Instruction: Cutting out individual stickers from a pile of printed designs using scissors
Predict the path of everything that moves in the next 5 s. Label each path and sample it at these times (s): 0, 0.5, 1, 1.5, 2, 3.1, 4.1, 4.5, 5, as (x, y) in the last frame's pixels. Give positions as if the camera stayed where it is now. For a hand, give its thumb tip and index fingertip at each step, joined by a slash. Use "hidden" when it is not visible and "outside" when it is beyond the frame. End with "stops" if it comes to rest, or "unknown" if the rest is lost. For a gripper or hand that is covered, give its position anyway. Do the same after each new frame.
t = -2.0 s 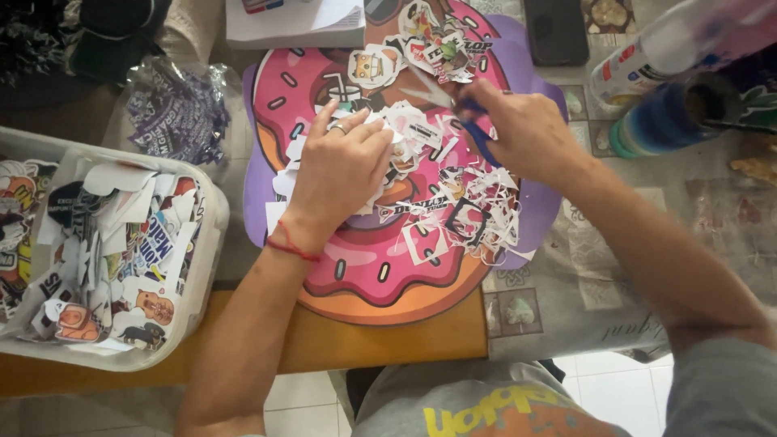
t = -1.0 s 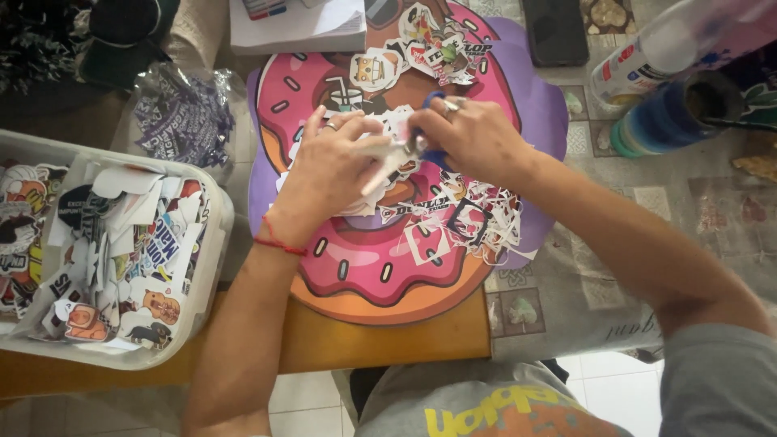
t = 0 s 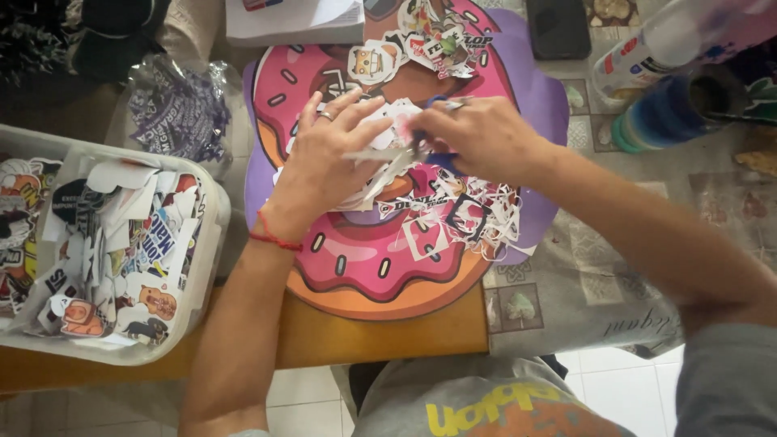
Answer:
blue-handled scissors: (413, 148) (411, 148) (432, 69) (418, 62) (383, 77) (388, 79) (362, 121) (372, 132) (382, 151)
black-and-white graphic sticker: hidden hidden hidden (342, 103) (334, 142) hidden hidden hidden hidden
left hand: (384, 159)/(394, 122) (341, 131)/(367, 104) (385, 147)/(369, 133) (324, 91)/(336, 99) (322, 117)/(322, 142) (358, 141)/(354, 116) (370, 141)/(359, 107) (358, 145)/(375, 125) (360, 143)/(375, 127)
right hand: (430, 144)/(419, 130) (434, 146)/(413, 130) (436, 113)/(438, 82) (423, 105)/(425, 75) (395, 91)/(392, 73) (402, 112)/(393, 79) (381, 109)/(366, 97) (398, 116)/(381, 102) (402, 146)/(389, 128)

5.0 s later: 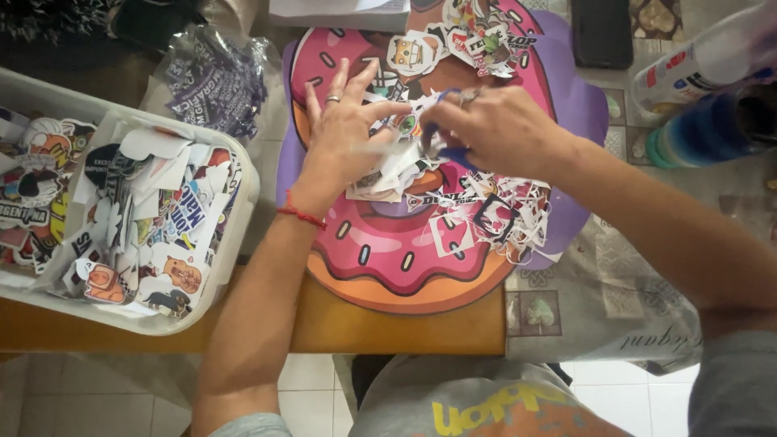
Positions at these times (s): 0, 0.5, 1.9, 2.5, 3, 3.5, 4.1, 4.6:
blue-handled scissors: (419, 141) (423, 150) (426, 180) (440, 196) (425, 184) (434, 119) (464, 96) (486, 77)
small rectangular white label sticker: (465, 105) (465, 105) (465, 105) (465, 105) (465, 105) (465, 105) (442, 138) (448, 132)
left hand: (396, 132)/(412, 116) (387, 133)/(406, 116) (382, 121)/(398, 100) (393, 128)/(405, 100) (395, 128)/(403, 103) (428, 140)/(430, 134) (429, 129)/(422, 153) (427, 127)/(437, 139)
right hand: (439, 137)/(429, 119) (452, 138)/(434, 127) (470, 159)/(430, 152) (462, 181)/(441, 169) (444, 182)/(429, 175) (455, 142)/(442, 119) (449, 136)/(449, 104) (463, 129)/(464, 94)

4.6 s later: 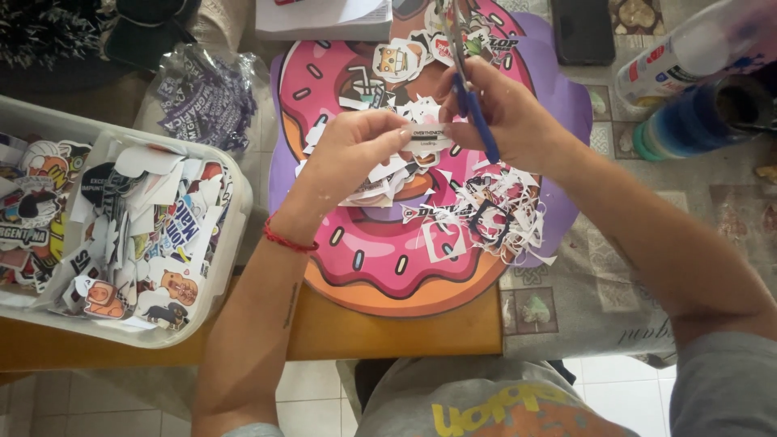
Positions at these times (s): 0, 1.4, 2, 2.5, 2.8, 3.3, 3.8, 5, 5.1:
blue-handled scissors: (463, 83) (446, 152) (450, 153) (458, 160) (467, 165) (501, 165) (489, 127) (463, 182) (464, 182)
small rectangular white label sticker: (427, 137) (426, 116) (428, 116) (437, 121) (443, 126) (449, 142) (453, 157) (429, 123) (429, 122)
left hand: (408, 133)/(419, 144) (423, 134)/(422, 149) (424, 131)/(420, 150) (435, 135)/(429, 153) (433, 138)/(433, 154) (431, 159)/(436, 158) (435, 155)/(437, 162) (430, 136)/(430, 151) (425, 135)/(426, 150)
right hand: (444, 134)/(442, 99) (431, 187)/(426, 184) (435, 184)/(434, 189) (440, 185)/(436, 191) (448, 195)/(451, 203) (475, 204)/(480, 198) (465, 163)/(468, 170) (443, 215)/(450, 221) (446, 216)/(452, 220)

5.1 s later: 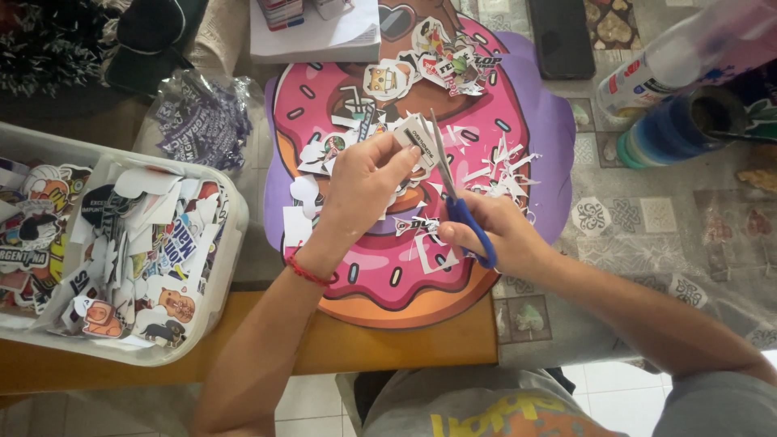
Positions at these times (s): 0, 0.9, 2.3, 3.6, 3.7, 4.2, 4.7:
blue-handled scissors: (453, 197) (467, 203) (485, 211) (502, 225) (507, 206) (436, 51) (466, 127)
small rectangular white label sticker: (418, 141) (438, 180) (438, 183) (443, 192) (449, 194) (406, 67) (386, 82)
left hand: (414, 153)/(415, 168) (433, 186)/(430, 198) (427, 173)/(439, 170) (427, 189)/(429, 187) (431, 196)/(433, 193) (388, 139)/(389, 123) (402, 212)/(403, 211)
right hand: (437, 230)/(443, 234) (451, 241)/(464, 238) (479, 256)/(490, 245) (493, 264)/(499, 256) (483, 242)/(489, 230) (426, 77)/(438, 86) (453, 157)/(461, 148)

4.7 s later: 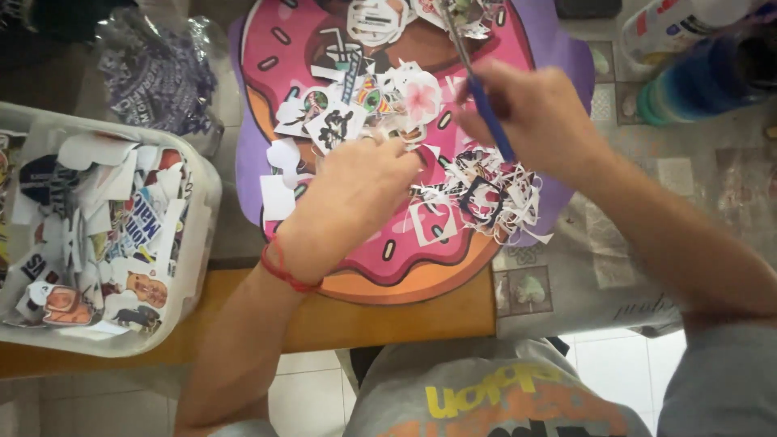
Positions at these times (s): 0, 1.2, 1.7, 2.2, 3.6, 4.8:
blue-handled scissors: (472, 78) (528, 134) (506, 96) (522, 2) (478, 133) (527, 75)
Dunlop logo sticker: hidden (440, 138) (455, 134) (469, 6) outside outside
left hand: (397, 180)/(398, 178) (378, 135)/(384, 138) (393, 139)/(402, 127) (387, 148)/(390, 140) (439, 227)/(460, 203) (441, 228)/(451, 206)
right hand: (456, 115)/(466, 105) (501, 171)/(501, 150) (478, 140)/(489, 139) (503, 3)/(508, 0) (474, 172)/(492, 159) (508, 123)/(516, 122)

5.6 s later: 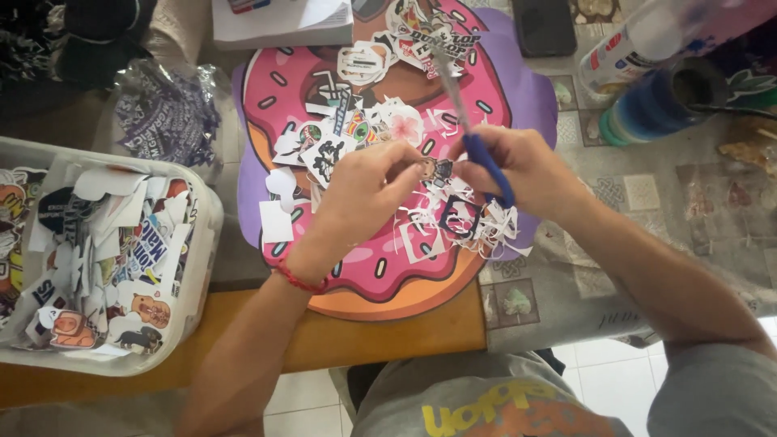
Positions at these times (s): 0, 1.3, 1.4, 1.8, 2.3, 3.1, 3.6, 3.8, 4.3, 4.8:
blue-handled scissors: (467, 134) (516, 128) (519, 136) (537, 154) (521, 161) (473, 231) (478, 224) (482, 225) (501, 216) (522, 191)
black-and-white graphic sticker: (328, 158) (327, 153) (327, 153) (321, 146) (392, 144) (438, 156) (446, 162) (448, 160) (449, 178) (469, 215)
small brown cartoon sticker: (436, 171) (421, 28) stops
left hand: (422, 171)/(426, 168) (330, 173)/(311, 148) (324, 170)/(311, 142) (310, 139)/(303, 126) (376, 134)/(381, 134) (421, 149)/(429, 120) (424, 163)/(432, 127) (429, 161)/(438, 126) (429, 170)/(447, 140) (467, 213)/(470, 190)
right hand: (453, 174)/(451, 167) (477, 164)/(478, 135) (481, 177)/(482, 145) (532, 199)/(501, 189) (509, 197)/(492, 195) (460, 264)/(453, 267) (463, 258)/(456, 251) (465, 259)/(462, 256) (481, 250)/(479, 245) (487, 212)/(485, 217)

